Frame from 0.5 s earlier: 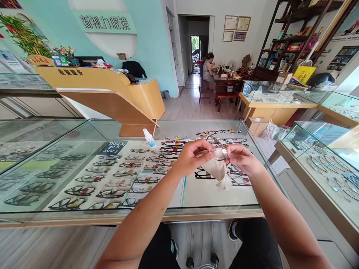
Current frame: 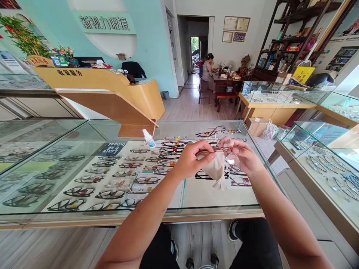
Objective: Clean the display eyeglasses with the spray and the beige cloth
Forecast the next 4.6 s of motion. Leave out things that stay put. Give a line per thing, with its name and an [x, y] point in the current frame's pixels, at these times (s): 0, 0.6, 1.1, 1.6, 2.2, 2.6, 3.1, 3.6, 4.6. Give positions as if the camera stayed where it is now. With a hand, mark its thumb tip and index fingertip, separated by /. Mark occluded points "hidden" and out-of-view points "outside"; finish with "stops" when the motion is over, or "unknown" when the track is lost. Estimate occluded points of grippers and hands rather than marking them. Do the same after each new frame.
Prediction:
clear-framed eyeglasses: [223, 147] [223, 147] [223, 148] [222, 148] [221, 148] [223, 146] [221, 148] [222, 148] [242, 148]
beige cleaning cloth: [216, 167] [216, 169] [216, 172] [214, 174] [217, 170] [212, 164] [213, 169] [211, 171] [232, 173]
left hand: [217, 155]/[212, 156] [218, 157]/[213, 156] [218, 155]/[211, 157] [219, 154]/[211, 156] [219, 153]/[213, 156] [209, 146]/[204, 152] [218, 152]/[212, 157] [218, 152]/[214, 156] [221, 171]/[216, 167]
right hand: [231, 150]/[230, 152] [231, 151]/[229, 152] [230, 151]/[230, 152] [230, 155]/[230, 156] [228, 151]/[229, 152] [232, 149]/[232, 151] [227, 152]/[228, 154] [228, 154]/[228, 157] [247, 150]/[245, 153]

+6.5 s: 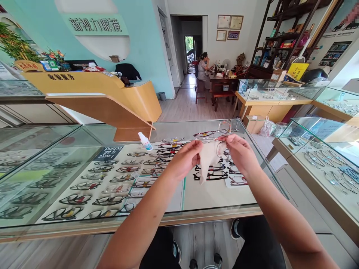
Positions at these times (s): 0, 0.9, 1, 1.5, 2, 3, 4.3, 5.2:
clear-framed eyeglasses: [224, 137] [208, 144] [209, 143] [207, 145] [208, 149] [210, 150] [209, 152] [207, 159]
beige cleaning cloth: [209, 156] [201, 150] [202, 150] [203, 149] [204, 152] [204, 150] [203, 149] [200, 156]
left hand: [205, 144]/[202, 147] [198, 137]/[194, 143] [200, 138]/[198, 144] [207, 146]/[199, 137] [211, 150]/[208, 146] [211, 146]/[210, 145] [214, 150]/[208, 148] [206, 147]/[203, 152]
right hand: [228, 138]/[228, 142] [209, 154]/[212, 158] [210, 153]/[213, 159] [208, 155]/[210, 161] [211, 154]/[210, 158] [213, 152]/[208, 155] [211, 157]/[206, 160] [210, 162]/[205, 164]

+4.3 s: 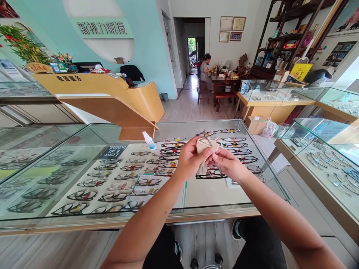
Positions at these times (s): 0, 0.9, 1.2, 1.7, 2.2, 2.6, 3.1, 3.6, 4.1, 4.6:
beige cleaning cloth: [205, 148] [202, 155] [209, 149] [206, 152] [203, 155] [205, 152] [207, 150] [206, 152] [205, 152] [209, 149]
left hand: [216, 149]/[210, 147] [209, 145]/[205, 151] [212, 152]/[210, 145] [209, 146]/[206, 151] [208, 145]/[203, 152] [214, 153]/[206, 151] [215, 155]/[207, 149] [208, 146]/[206, 150] [213, 150]/[206, 152] [214, 155]/[209, 147]

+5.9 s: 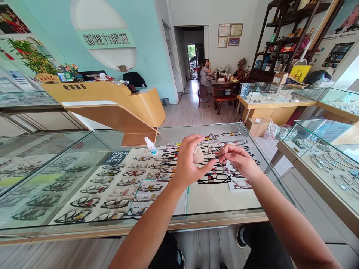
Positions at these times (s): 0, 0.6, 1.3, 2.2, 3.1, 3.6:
clear-framed eyeglasses: [211, 150] [208, 142] [203, 95] [218, 87] [214, 91] [217, 87]
beige cleaning cloth: [197, 154] [192, 150] [161, 111] [170, 111] [170, 113] [173, 110]
left hand: [214, 160]/[204, 139] [208, 149]/[201, 129] [197, 104]/[162, 81] [204, 107]/[182, 81] [213, 112]/[186, 76] [204, 104]/[178, 70]
right hand: [224, 155]/[226, 159] [223, 148]/[219, 148] [228, 114]/[245, 83] [242, 105]/[258, 72] [239, 104]/[246, 87] [236, 109]/[273, 59]

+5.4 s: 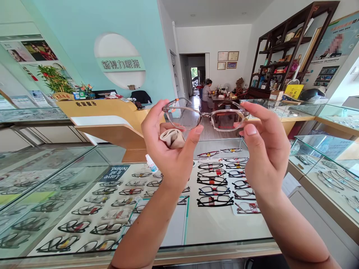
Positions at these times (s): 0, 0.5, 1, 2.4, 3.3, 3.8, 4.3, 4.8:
clear-framed eyeglasses: [206, 117] [208, 119] [214, 121] [216, 122] [220, 125] [226, 130] [212, 124] [210, 125]
beige cleaning cloth: [172, 138] [179, 135] [180, 137] [184, 140] [182, 146] [189, 151] [177, 148] [178, 149]
left hand: [206, 131]/[170, 103] [207, 129]/[180, 104] [211, 133]/[179, 108] [214, 135]/[179, 106] [221, 138]/[185, 118] [227, 142]/[193, 118] [213, 133]/[180, 123] [217, 135]/[178, 125]

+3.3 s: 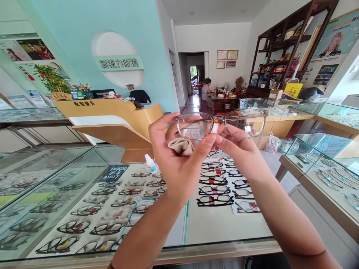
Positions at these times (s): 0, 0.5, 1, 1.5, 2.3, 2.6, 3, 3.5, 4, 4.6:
clear-framed eyeglasses: [220, 124] [226, 130] [211, 123] [210, 125] [222, 132] [221, 136] [229, 115] [232, 149] stops
beige cleaning cloth: [181, 146] [188, 151] [175, 148] [177, 149] [200, 177] [201, 177] [191, 165] [190, 180] [192, 182] [191, 182]
left hand: [221, 137]/[184, 117] [227, 141]/[192, 117] [212, 133]/[178, 122] [216, 134]/[177, 124] [210, 125]/[210, 135] [211, 127]/[211, 135] [190, 125]/[192, 125] [183, 145]/[177, 162] [191, 154]/[189, 155] [190, 153]/[186, 162]
right hand: [213, 137]/[212, 143] [219, 140]/[223, 152] [216, 139]/[216, 134] [216, 137]/[215, 135] [214, 141]/[212, 123] [215, 139]/[212, 129] [230, 130]/[233, 125] [234, 153]/[234, 150] [233, 153]/[232, 153] [234, 147]/[232, 147]

